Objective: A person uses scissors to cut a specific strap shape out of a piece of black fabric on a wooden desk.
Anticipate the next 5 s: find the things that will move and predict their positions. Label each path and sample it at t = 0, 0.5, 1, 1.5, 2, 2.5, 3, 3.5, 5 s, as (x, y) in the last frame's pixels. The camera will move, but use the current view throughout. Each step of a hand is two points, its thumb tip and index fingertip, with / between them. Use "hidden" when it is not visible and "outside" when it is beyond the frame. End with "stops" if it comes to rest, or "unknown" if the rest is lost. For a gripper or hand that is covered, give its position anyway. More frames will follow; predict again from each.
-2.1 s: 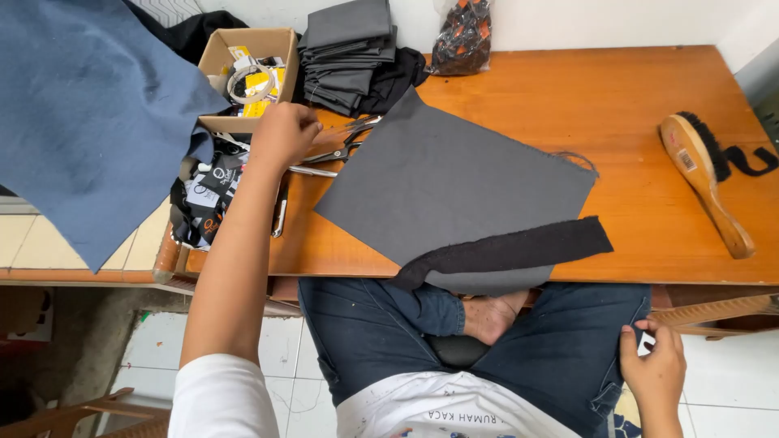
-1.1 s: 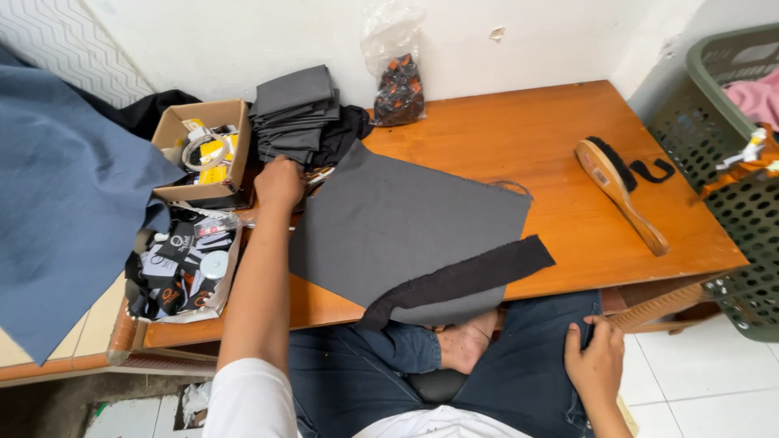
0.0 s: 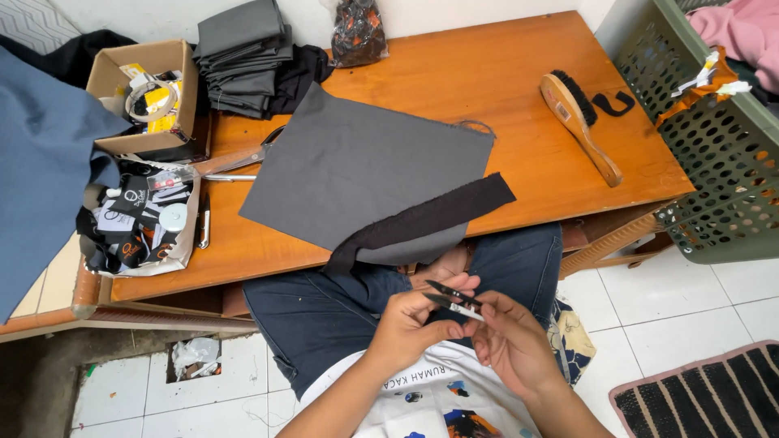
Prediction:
small black and white thread snips: (455, 301) (443, 299) (505, 216) (493, 181) (495, 182) (481, 210) (494, 300) (430, 326) (434, 315)
black fabric strip: (420, 221) (420, 221) (420, 221) (410, 222) (408, 224) (398, 244) (436, 327) (430, 342) (433, 343)
left hand: (466, 329)/(469, 296) (454, 300)/(454, 301) (451, 259)/(446, 238) (488, 218)/(490, 197) (487, 221)/(488, 199) (482, 235)/(449, 181) (442, 321)/(443, 332) (446, 340)/(444, 333) (432, 316)/(436, 324)
right hand: (487, 309)/(476, 307) (456, 314)/(434, 349) (518, 241)/(520, 242) (496, 198)/(513, 192) (499, 198)/(511, 189) (494, 227)/(499, 217) (513, 311)/(510, 289) (458, 331)/(457, 297) (447, 330)/(442, 312)

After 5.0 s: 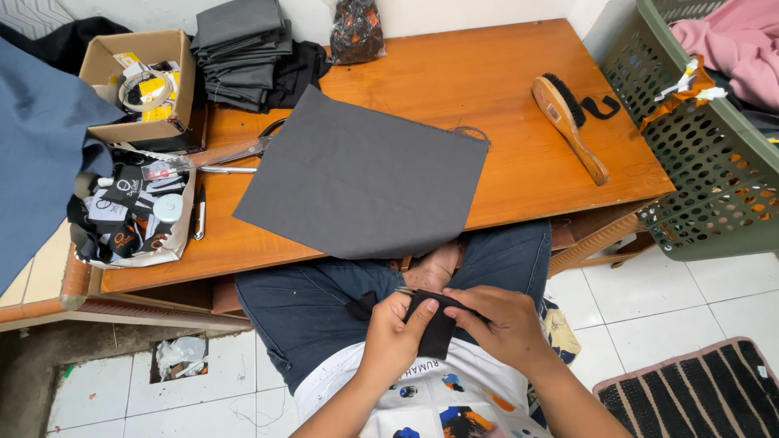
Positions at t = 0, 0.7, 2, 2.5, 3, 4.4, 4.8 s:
small black and white thread snips: (436, 299) (429, 283) (429, 284) (432, 295) (437, 300) (434, 287) (436, 288)
black fabric strip: (433, 328) (424, 319) (428, 295) (432, 299) (436, 306) (429, 307) (435, 299)
left hand: (434, 300)/(437, 308) (433, 298)/(428, 319) (437, 297)/(415, 315) (443, 312)/(435, 297) (440, 305)/(438, 293) (436, 295)/(440, 303) (436, 296)/(445, 307)
right hand: (449, 313)/(445, 295) (458, 334)/(445, 301) (469, 298)/(449, 288) (472, 292)/(455, 283) (451, 309)/(453, 292) (455, 298)/(452, 279) (453, 324)/(444, 286)

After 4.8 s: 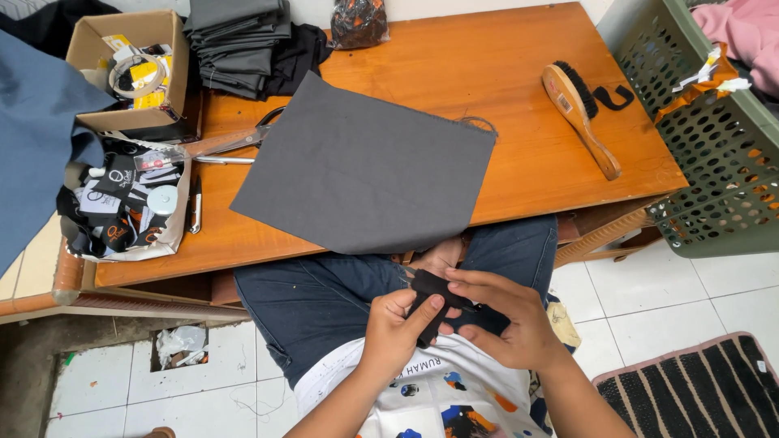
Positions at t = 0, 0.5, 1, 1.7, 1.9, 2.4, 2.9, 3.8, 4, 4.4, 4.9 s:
small black and white thread snips: (441, 288) (443, 281) (447, 285) (436, 278) (436, 281) (440, 278) (465, 255) (425, 283) (431, 282) (449, 275) (436, 305)
black fabric strip: (441, 302) (442, 294) (443, 297) (432, 299) (432, 300) (435, 298) (451, 283) (424, 296) (429, 295) (426, 293) (432, 306)
left hand: (441, 297)/(450, 307) (453, 305)/(454, 310) (449, 298)/(452, 301) (438, 290)/(440, 300) (434, 290)/(414, 315) (439, 291)/(416, 319) (449, 300)/(423, 327) (432, 296)/(434, 300) (429, 292)/(424, 315) (415, 297)/(413, 310) (445, 320)/(443, 294)
right hand: (458, 327)/(450, 287) (471, 290)/(468, 307) (461, 298)/(446, 267) (460, 287)/(448, 267) (451, 296)/(444, 259) (469, 279)/(464, 306) (493, 254)/(488, 284) (448, 293)/(444, 284) (441, 296)/(441, 273) (464, 290)/(441, 261) (458, 300)/(429, 272)

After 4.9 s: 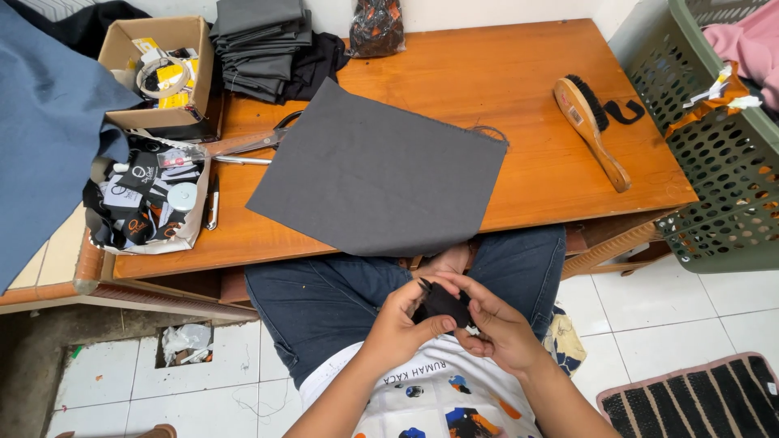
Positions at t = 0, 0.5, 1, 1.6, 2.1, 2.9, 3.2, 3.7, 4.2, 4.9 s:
small black and white thread snips: (448, 305) (445, 284) (447, 284) (447, 303) (445, 286) (438, 294) (440, 290) (440, 304) (448, 310) (454, 311)
left hand: (457, 319)/(456, 294) (451, 299)/(445, 293) (449, 299)/(451, 308) (443, 304)/(447, 285) (440, 296)/(434, 305) (425, 284)/(426, 297) (426, 283)/(424, 308) (434, 295)/(435, 306) (427, 290)/(404, 326) (448, 304)/(435, 334)
right hand: (469, 302)/(440, 274) (471, 295)/(451, 276) (457, 307)/(454, 281) (471, 301)/(447, 280) (461, 305)/(438, 287) (451, 309)/(445, 327) (455, 302)/(451, 329) (435, 363)/(443, 271) (445, 348)/(450, 287) (456, 343)/(463, 298)

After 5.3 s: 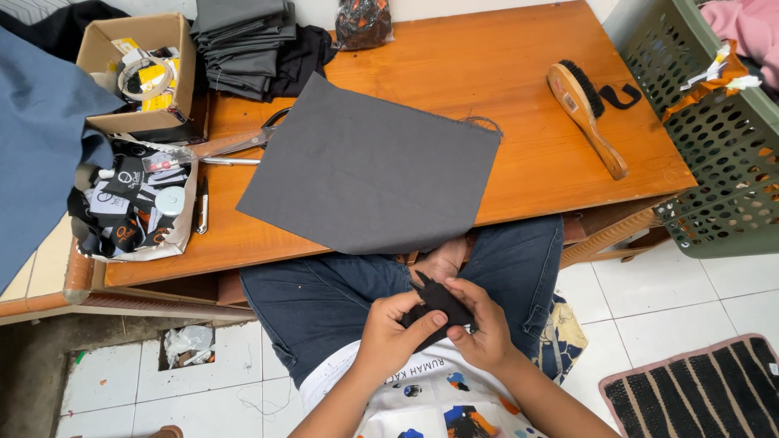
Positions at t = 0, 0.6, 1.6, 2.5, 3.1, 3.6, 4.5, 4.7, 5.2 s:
small black and white thread snips: (444, 301) (430, 295) (446, 292) (477, 297) (472, 304) (486, 293) (445, 281) (424, 295) (423, 294)
black fabric strip: (436, 310) (425, 300) (433, 303) (434, 305) (384, 291) (427, 299) (416, 305) (428, 316) (425, 321)
left hand: (444, 313)/(444, 313) (438, 302)/(435, 301) (433, 307)/(436, 294) (418, 303)/(424, 295) (376, 285)/(383, 277) (390, 314)/(380, 328) (421, 298)/(429, 283) (433, 309)/(441, 292) (432, 302)/(444, 283)
right hand: (451, 332)/(451, 282) (441, 317)/(442, 282) (450, 313)/(454, 265) (464, 280)/(457, 281) (457, 274)/(451, 297) (454, 276)/(486, 294) (459, 294)/(446, 273) (436, 298)/(442, 271) (437, 298)/(429, 280)

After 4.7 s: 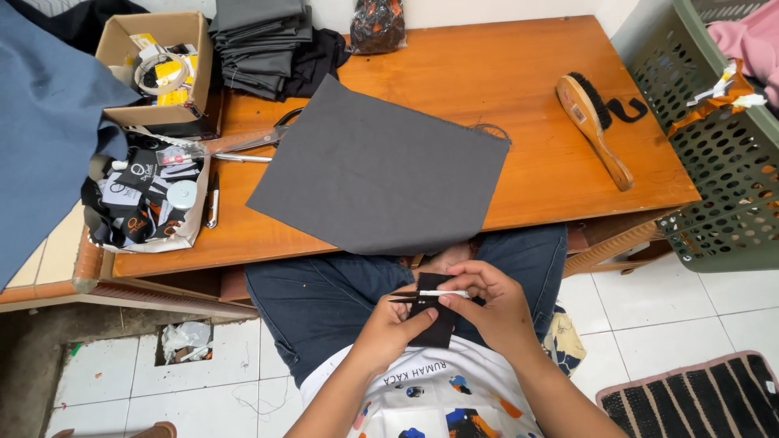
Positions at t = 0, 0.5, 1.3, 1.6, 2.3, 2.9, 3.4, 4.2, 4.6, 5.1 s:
small black and white thread snips: (430, 296) (430, 295) (427, 292) (426, 294) (428, 299) (391, 255) (265, 198) (226, 250) stops
black fabric strip: (433, 316) (431, 322) (437, 317) (437, 318) (432, 323) (413, 298) (376, 249) (353, 196) (326, 193) (347, 168)
left hand: (438, 309)/(447, 293) (439, 303)/(450, 284) (432, 296)/(437, 300) (435, 299)/(440, 303) (430, 299)/(441, 300) (388, 260)/(395, 244) (259, 206)/(274, 201) (216, 255)/(216, 243) (220, 265)/(220, 254) (218, 259)/(223, 252)
right hand: (441, 299)/(448, 273) (442, 299)/(434, 281) (453, 291)/(447, 287) (456, 290)/(450, 285) (453, 307)/(437, 299) (426, 336)/(415, 313) (467, 292)/(458, 285) (454, 136)/(460, 138) (291, 138)/(281, 141) (217, 205)/(202, 194)

